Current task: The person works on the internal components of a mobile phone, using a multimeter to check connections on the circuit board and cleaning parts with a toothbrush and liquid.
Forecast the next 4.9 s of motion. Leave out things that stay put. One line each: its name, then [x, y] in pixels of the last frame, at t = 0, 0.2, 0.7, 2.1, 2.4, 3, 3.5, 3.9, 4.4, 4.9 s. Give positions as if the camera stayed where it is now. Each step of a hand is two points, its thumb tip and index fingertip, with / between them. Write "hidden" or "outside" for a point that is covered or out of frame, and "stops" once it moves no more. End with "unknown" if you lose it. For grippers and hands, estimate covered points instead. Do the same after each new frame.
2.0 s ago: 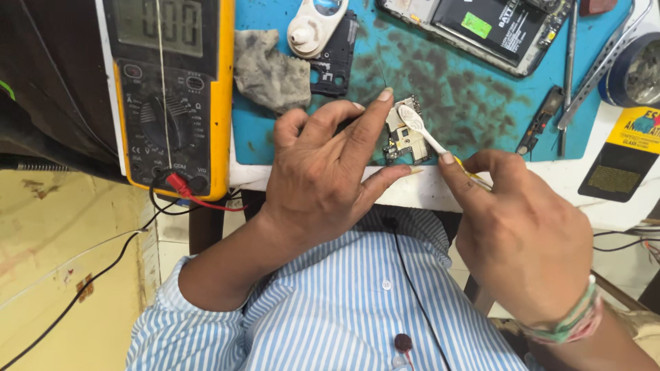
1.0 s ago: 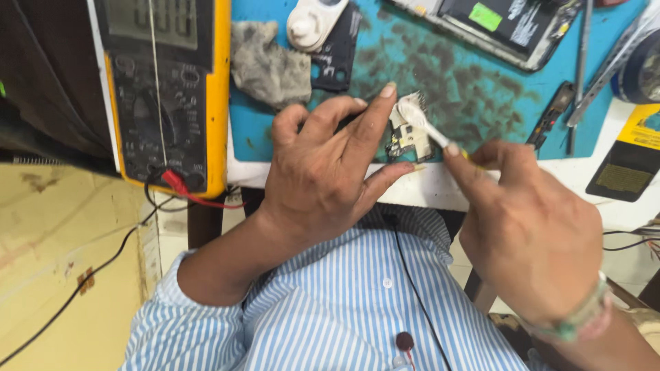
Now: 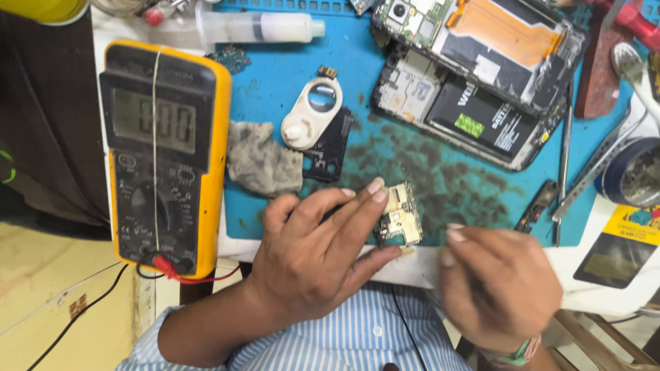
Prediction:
small phone circuit board: [399, 215] [400, 211] [399, 211] [399, 214] [399, 214] [398, 213] [398, 213] [401, 209] [412, 209] [407, 223]
left hand: [395, 253]/[377, 190] [395, 248]/[378, 189] [394, 244]/[379, 193] [399, 255]/[381, 214] [397, 255]/[383, 218] [395, 253]/[383, 217] [393, 252]/[380, 219] [400, 253]/[380, 210] [382, 252]/[372, 230] [326, 155]/[289, 107]
right hand: [463, 245]/[468, 234] [444, 238]/[451, 228] [433, 236]/[437, 226] [433, 251]/[426, 228] [430, 252]/[425, 230] [427, 250]/[423, 231] [426, 249]/[422, 231] [430, 245]/[427, 227] [396, 243]/[463, 203] [398, 257]/[428, 211]

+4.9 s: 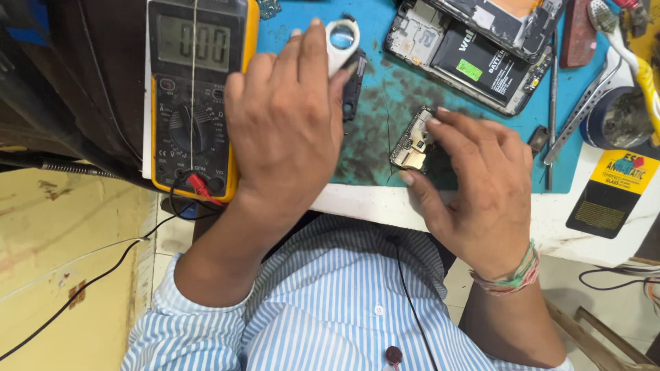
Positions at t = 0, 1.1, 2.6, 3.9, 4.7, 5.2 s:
small phone circuit board: [415, 142] [421, 95] [422, 102] [424, 99] [423, 108] [424, 110]
white magnifying loupe: [336, 48] [405, 152] [409, 154] [410, 153] [409, 158] [408, 161]
left hand: [344, 77]/[315, 24] [401, 175]/[389, 135] [405, 184]/[393, 143] stops
right hand: [406, 179]/[434, 124] [431, 191]/[439, 182] [433, 202]/[439, 197] [429, 201]/[435, 198] [435, 201]/[438, 192] [432, 201]/[436, 193]

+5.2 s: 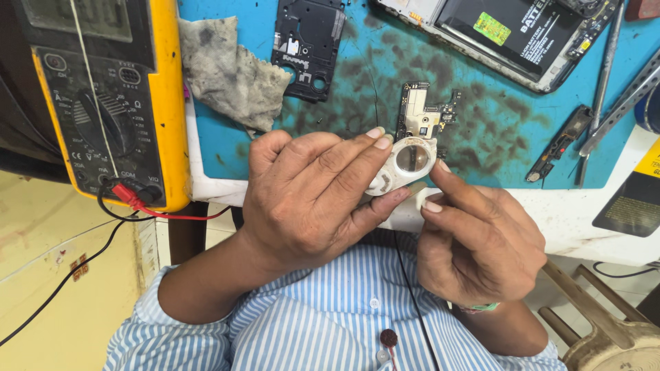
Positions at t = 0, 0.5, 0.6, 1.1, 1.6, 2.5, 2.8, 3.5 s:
small phone circuit board: [423, 115] [424, 114] [425, 116] [459, 122] [490, 107] [451, 203] [451, 203] hidden
white magnifying loupe: [401, 166] [401, 167] [403, 168] [416, 170] [417, 164] [358, 108] stops
black hot air gun with hose: hidden hidden hidden hidden hidden outside outside [322, 267]
left hand: [398, 194]/[381, 138] [402, 194]/[381, 139] [402, 193]/[382, 140] [409, 197]/[388, 139] [409, 199]/[384, 139] outside outside outside/[233, 285]
right hand: [433, 207]/[438, 199] [434, 205]/[436, 199] [439, 206]/[439, 198] [440, 207]/[444, 201] [435, 207]/[438, 200] [461, 196]/[466, 189] [434, 216]/[431, 221] [325, 268]/[291, 298]

